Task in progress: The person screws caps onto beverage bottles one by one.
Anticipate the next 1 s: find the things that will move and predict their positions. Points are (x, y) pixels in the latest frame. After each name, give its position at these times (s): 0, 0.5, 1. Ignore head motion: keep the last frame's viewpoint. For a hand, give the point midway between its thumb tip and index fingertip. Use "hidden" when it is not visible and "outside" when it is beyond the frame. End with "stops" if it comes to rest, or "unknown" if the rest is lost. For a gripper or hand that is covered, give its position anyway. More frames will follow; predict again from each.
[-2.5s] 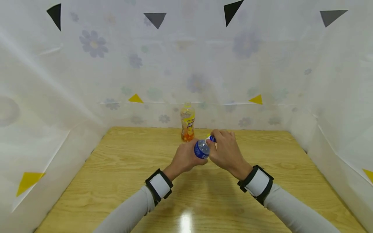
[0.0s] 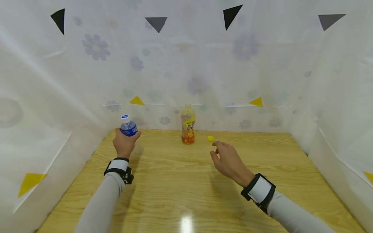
left hand: (132, 130) (131, 129) (127, 99)

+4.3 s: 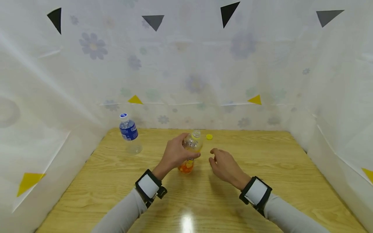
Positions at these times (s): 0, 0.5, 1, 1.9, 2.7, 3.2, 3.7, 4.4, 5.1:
right hand: (211, 155) (210, 116) (206, 125) (211, 140) (210, 139) (210, 138) (211, 140) (215, 130) (218, 151)

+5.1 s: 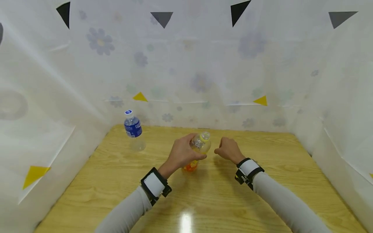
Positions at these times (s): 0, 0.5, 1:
yellow bottle cap: hidden (220, 150) (214, 134)
right hand: (222, 152) (219, 150) (215, 134)

